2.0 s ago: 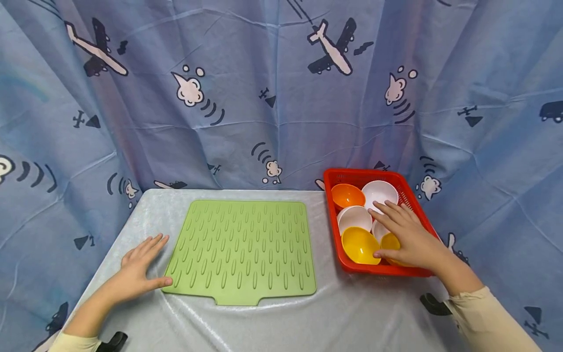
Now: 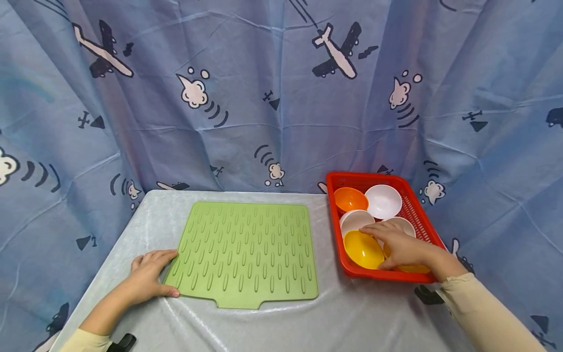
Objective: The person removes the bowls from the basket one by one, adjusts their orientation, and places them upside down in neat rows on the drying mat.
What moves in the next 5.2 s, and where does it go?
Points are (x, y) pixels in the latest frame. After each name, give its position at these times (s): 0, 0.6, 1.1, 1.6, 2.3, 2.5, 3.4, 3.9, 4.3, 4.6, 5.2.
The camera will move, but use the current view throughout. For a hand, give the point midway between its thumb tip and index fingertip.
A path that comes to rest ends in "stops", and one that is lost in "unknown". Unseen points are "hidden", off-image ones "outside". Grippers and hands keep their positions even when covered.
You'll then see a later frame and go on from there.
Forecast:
yellow bowl: (364, 250) (367, 241) (368, 232) (345, 232) (308, 238) (300, 240) (279, 248) (274, 247) (273, 248) (271, 244) (265, 238)
left hand: (190, 271) (191, 271) (191, 272) (190, 272) (189, 273) (188, 272) (251, 242) (268, 249) (269, 249) (266, 245) (264, 244)
right hand: (376, 249) (377, 241) (379, 233) (356, 233) (321, 239) (313, 242) (293, 248) (289, 249) (288, 249) (287, 246) (293, 238)

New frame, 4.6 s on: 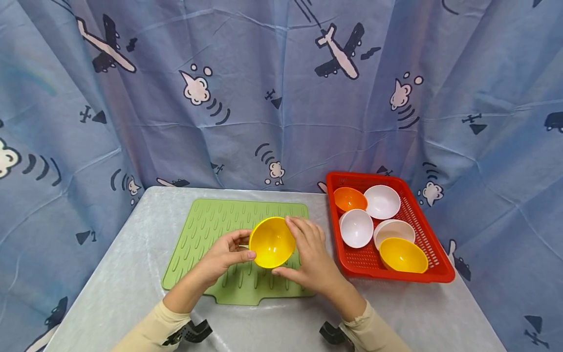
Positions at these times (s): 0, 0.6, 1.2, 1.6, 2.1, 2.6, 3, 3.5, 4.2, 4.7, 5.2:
yellow bowl: (272, 242) (266, 236) (270, 245) (269, 243) (268, 243) (264, 242) (252, 238) (229, 224) (211, 213) stops
left hand: (267, 243) (265, 242) (270, 251) (265, 242) (264, 242) (260, 241) (249, 237) (226, 224) (211, 212) (207, 213) (208, 215)
right hand: (288, 245) (293, 237) (291, 242) (292, 242) (289, 243) (286, 243) (274, 239) (250, 225) (231, 214) (226, 214) (227, 216)

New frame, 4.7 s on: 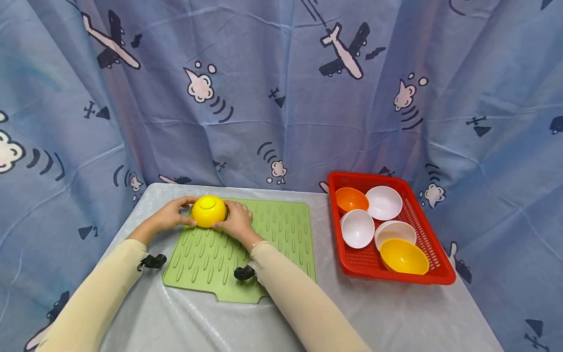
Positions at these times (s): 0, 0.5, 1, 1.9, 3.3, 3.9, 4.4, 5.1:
left hand: (208, 211) (209, 213) (210, 211) (220, 205) stops
right hand: (228, 212) (228, 214) (228, 214) (229, 214) (281, 201) (348, 202) (368, 215) (366, 218)

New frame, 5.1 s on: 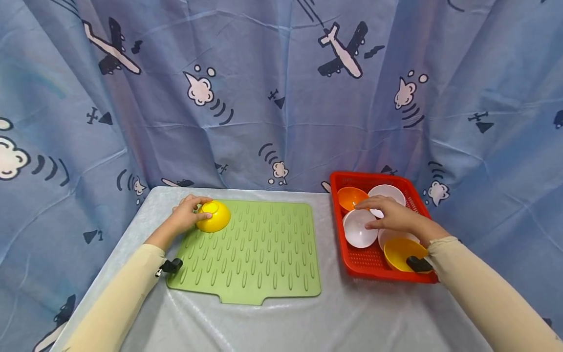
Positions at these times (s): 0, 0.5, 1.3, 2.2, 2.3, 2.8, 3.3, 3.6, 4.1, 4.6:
white bowl: (361, 228) (361, 228) (359, 228) (364, 215) (365, 212) (366, 202) (350, 207) (329, 217) (297, 235) (280, 246)
right hand: (368, 218) (372, 219) (368, 229) (372, 215) (373, 212) (374, 201) (358, 207) (337, 218) (306, 235) (291, 246)

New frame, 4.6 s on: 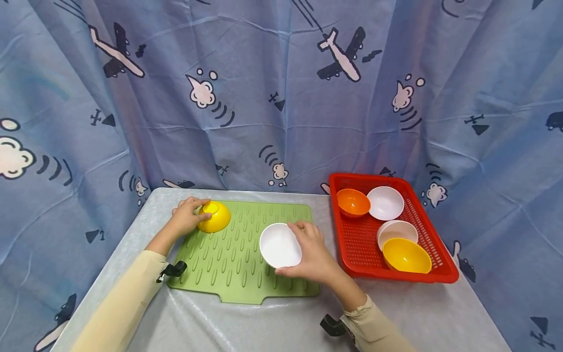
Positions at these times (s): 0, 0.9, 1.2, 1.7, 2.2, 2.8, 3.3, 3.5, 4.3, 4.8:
white bowl: (281, 245) (278, 246) (278, 245) (277, 244) (268, 235) (273, 242) (271, 239) (270, 238) (264, 232) (255, 213)
left hand: (220, 207) (261, 231) (269, 244) (272, 247) (267, 240) (272, 248) (266, 239) (265, 240) (261, 234) (254, 215)
right hand: (291, 246) (290, 246) (289, 246) (288, 245) (298, 231) (292, 239) (291, 239) (291, 239) (285, 234) (275, 216)

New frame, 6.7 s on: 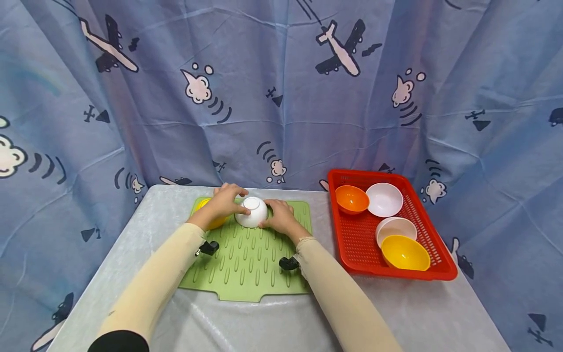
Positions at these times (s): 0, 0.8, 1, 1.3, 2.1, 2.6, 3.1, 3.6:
right hand: (269, 212) (273, 194) (285, 180) (313, 171) (361, 189) (363, 197) (364, 200) (367, 193)

